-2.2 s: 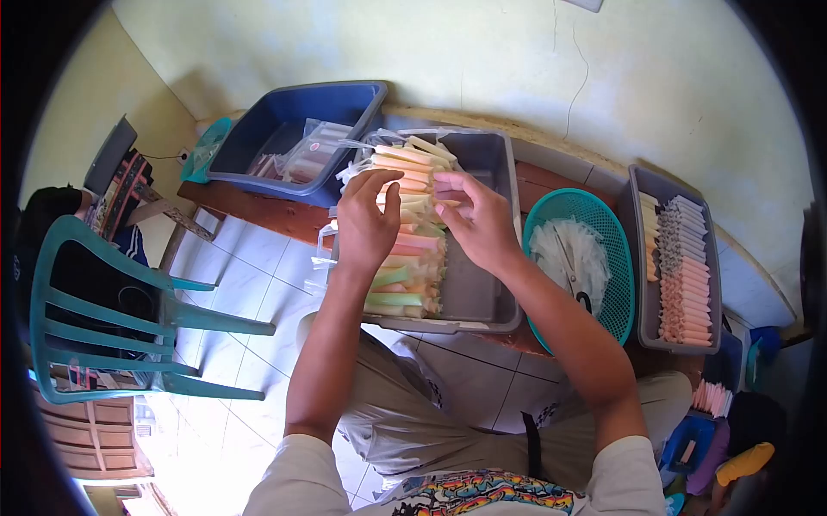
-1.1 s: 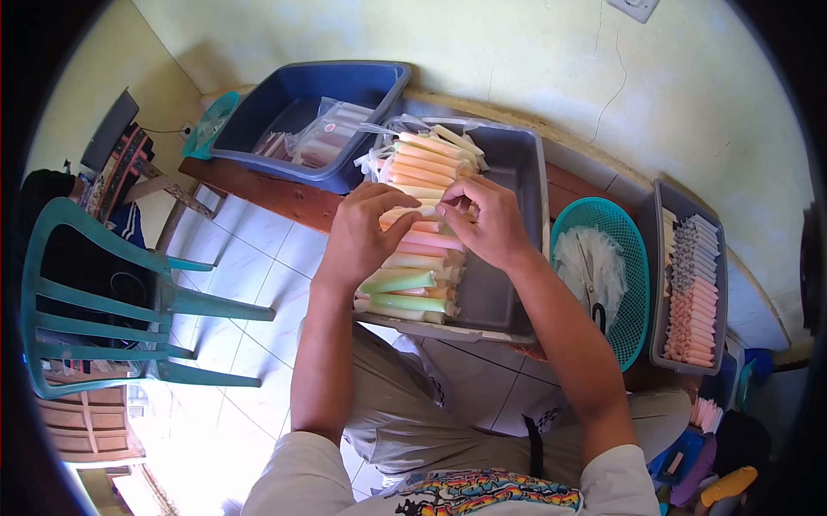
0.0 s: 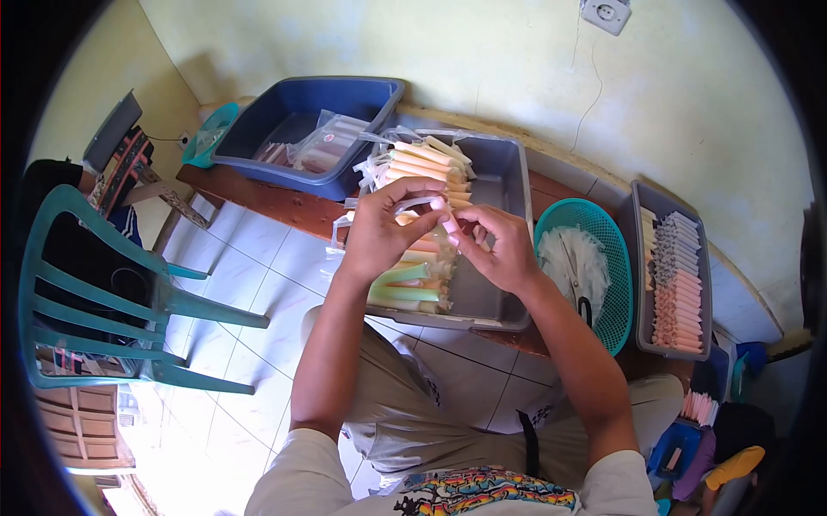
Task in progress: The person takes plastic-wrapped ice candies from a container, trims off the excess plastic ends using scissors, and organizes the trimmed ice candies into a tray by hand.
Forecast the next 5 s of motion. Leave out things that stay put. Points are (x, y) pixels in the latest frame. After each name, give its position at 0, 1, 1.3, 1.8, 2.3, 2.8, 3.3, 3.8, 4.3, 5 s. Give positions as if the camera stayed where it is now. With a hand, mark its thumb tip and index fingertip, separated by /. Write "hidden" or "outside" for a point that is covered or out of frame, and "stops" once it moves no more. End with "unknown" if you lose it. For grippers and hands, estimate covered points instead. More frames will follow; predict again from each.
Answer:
pink ice candy: (445, 215) (593, 261) (594, 263) (586, 254) (581, 253) (580, 247) (580, 248) (569, 215) (563, 225) (575, 241)
black-handled scissors: (576, 284) (576, 284) (576, 284) (576, 284) (576, 284) (576, 284) (572, 286) (594, 283) (597, 278) (595, 274)
left hand: (441, 216)/(442, 189) (586, 272)/(589, 254) (584, 274)/(589, 256) (577, 263)/(585, 245) (575, 264)/(581, 245) (574, 258)/(578, 241) (573, 260)/(577, 240) (566, 228)/(567, 209) (558, 234)/(560, 215) (568, 251)/(578, 233)
right hand: (450, 236)/(453, 217) (609, 253)/(601, 243) (620, 253)/(606, 249) (622, 240)/(610, 237) (618, 239)/(606, 234) (574, 301)/(586, 272) (560, 318)/(580, 277) (579, 321)/(597, 275) (580, 324)/(598, 261) (578, 315)/(595, 259)

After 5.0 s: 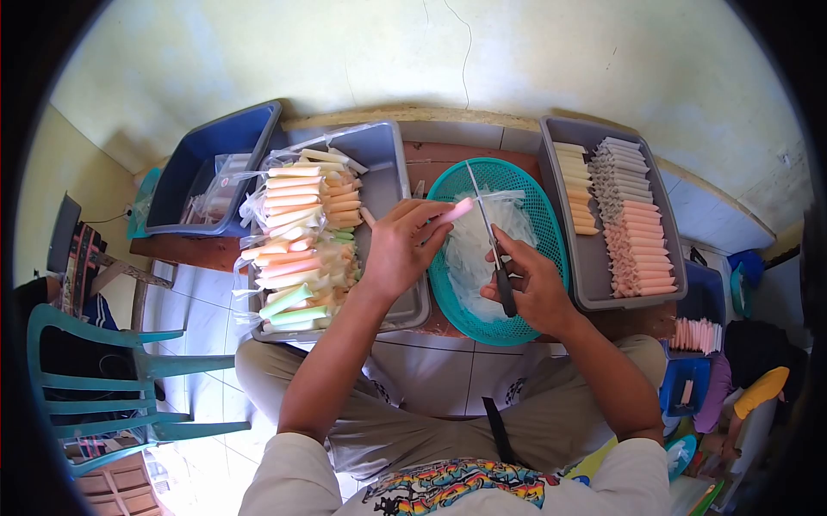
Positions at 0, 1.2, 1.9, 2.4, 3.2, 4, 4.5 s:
pink ice candy: (452, 214) (455, 214) (533, 224) (619, 243) (584, 295) (595, 294) (604, 297)
black-handled scissors: (494, 243) (485, 251) (487, 265) stops
left hand: (448, 228)/(452, 204) (450, 227)/(456, 190) (519, 229)/(514, 197) (600, 244)/(601, 232) (571, 274)/(565, 273) (577, 276)/(570, 275) (584, 237)/(594, 232)
right hand: (478, 296)/(491, 224) (486, 287)/(488, 236) (548, 260)/(554, 229) (624, 250)/(623, 241) (594, 283)/(590, 283) (598, 286)/(598, 285) (621, 252)/(611, 238)

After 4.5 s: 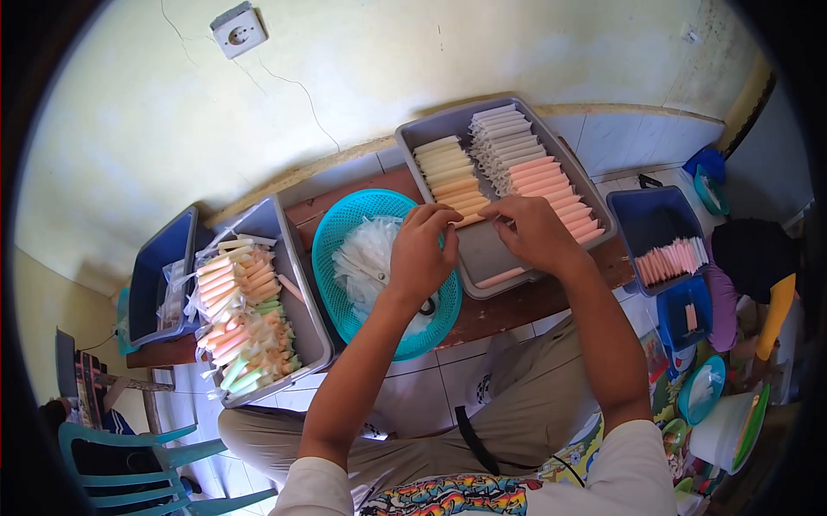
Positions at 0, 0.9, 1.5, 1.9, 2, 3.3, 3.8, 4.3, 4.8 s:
orange ice candy: (213, 266) (213, 266) (213, 266) (213, 266) (213, 266) (210, 268) (199, 265) (218, 276) (290, 265)
left hand: (451, 229)/(459, 219) (328, 260)/(327, 248) (259, 294)/(253, 286) (226, 290)/(221, 284) (220, 289)/(216, 282) (215, 290)/(202, 277) (196, 280)/(187, 272) (215, 283)/(209, 269) (294, 279)/(282, 255)
right hand: (500, 225)/(486, 216) (371, 260)/(354, 236) (291, 289)/(272, 270) (254, 295)/(238, 276) (246, 292)/(233, 271) (222, 264)/(218, 256) (214, 270)/(211, 260) (233, 301)/(220, 273) (308, 292)/(286, 264)

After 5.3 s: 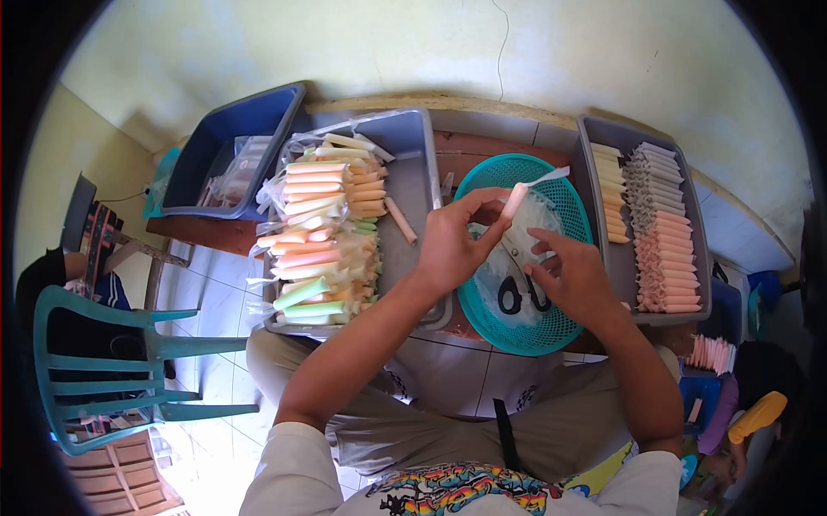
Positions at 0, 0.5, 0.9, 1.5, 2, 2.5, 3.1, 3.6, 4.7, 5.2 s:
orange ice candy: (512, 206) (513, 210) (510, 209) (472, 180) (470, 187) (494, 209) stops
black-handled scissors: (516, 263) (516, 259) (516, 259) (526, 260) (533, 256) (536, 246) (535, 249) (528, 254) (523, 249) (522, 250)
left hand: (507, 225)/(507, 192) (507, 231)/(508, 196) (505, 231)/(503, 197) (471, 202)/(466, 171) (461, 203)/(462, 176) (480, 226)/(489, 197) (483, 231)/(495, 202) (477, 227)/(489, 205) (477, 229)/(484, 194) (485, 233)/(493, 200)
right hand: (529, 271)/(531, 235) (523, 294)/(535, 255) (513, 298)/(527, 256) (529, 307)/(536, 264) (525, 315)/(537, 243) (520, 303)/(539, 231) (516, 298)/(536, 233) (514, 298)/(528, 241) (515, 298)/(527, 246) (512, 298)/(527, 249)

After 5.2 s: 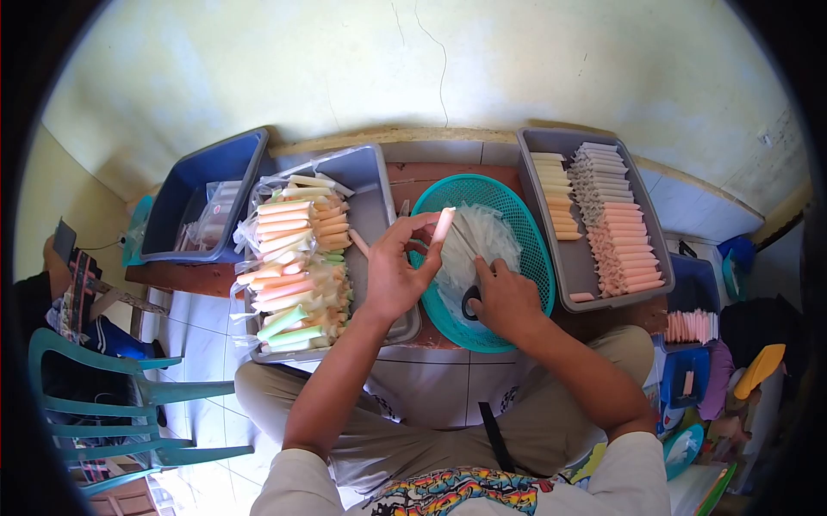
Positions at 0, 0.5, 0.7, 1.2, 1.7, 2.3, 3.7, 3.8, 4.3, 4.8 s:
orange ice candy: (442, 228) (512, 228) (559, 216) (589, 248) (578, 283) (578, 290) (578, 289) (578, 289) (579, 286) (583, 261)
left hand: (438, 247)/(440, 216) (513, 242)/(506, 211) (562, 226)/(551, 204) (581, 246)/(586, 235) (564, 276)/(562, 277) (564, 279)/(561, 281) (558, 278)/(558, 275) (557, 280)/(557, 276) (558, 281)/(559, 277) (562, 260)/(561, 255)
right hand: (475, 304)/(482, 258) (524, 261)/(526, 231) (574, 239)/(576, 225) (604, 250)/(599, 245) (588, 273)/(585, 275) (587, 277)/(586, 278) (597, 283)/(594, 282) (596, 284)/(594, 283) (593, 283)/(590, 283) (596, 271)/(591, 264)

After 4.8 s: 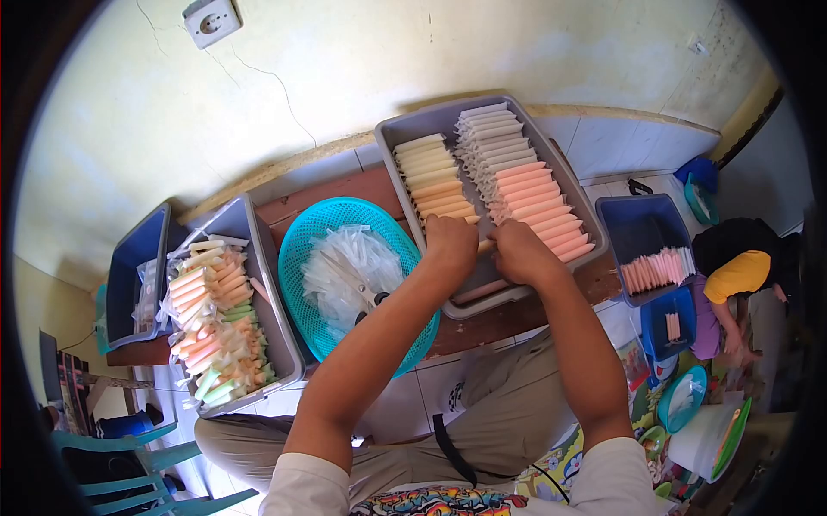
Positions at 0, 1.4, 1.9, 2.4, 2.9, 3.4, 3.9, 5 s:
orange ice candy: (483, 246) (451, 227) (451, 227) (457, 224) (457, 221) (458, 226) (458, 226) hidden
left hand: (459, 251)/(459, 245) (429, 192)/(430, 192) (431, 179)/(434, 174) (439, 217)/(435, 220) (435, 221)/(434, 221) (434, 205)/(437, 193) (306, 292)/(300, 280) (169, 295)/(169, 286)
right hand: (501, 253)/(495, 247) (470, 212)/(455, 183) (476, 203)/(461, 178) (478, 231)/(467, 229) (479, 234)/(465, 229) (483, 207)/(468, 185) (349, 294)/(323, 253) (188, 296)/(177, 273)

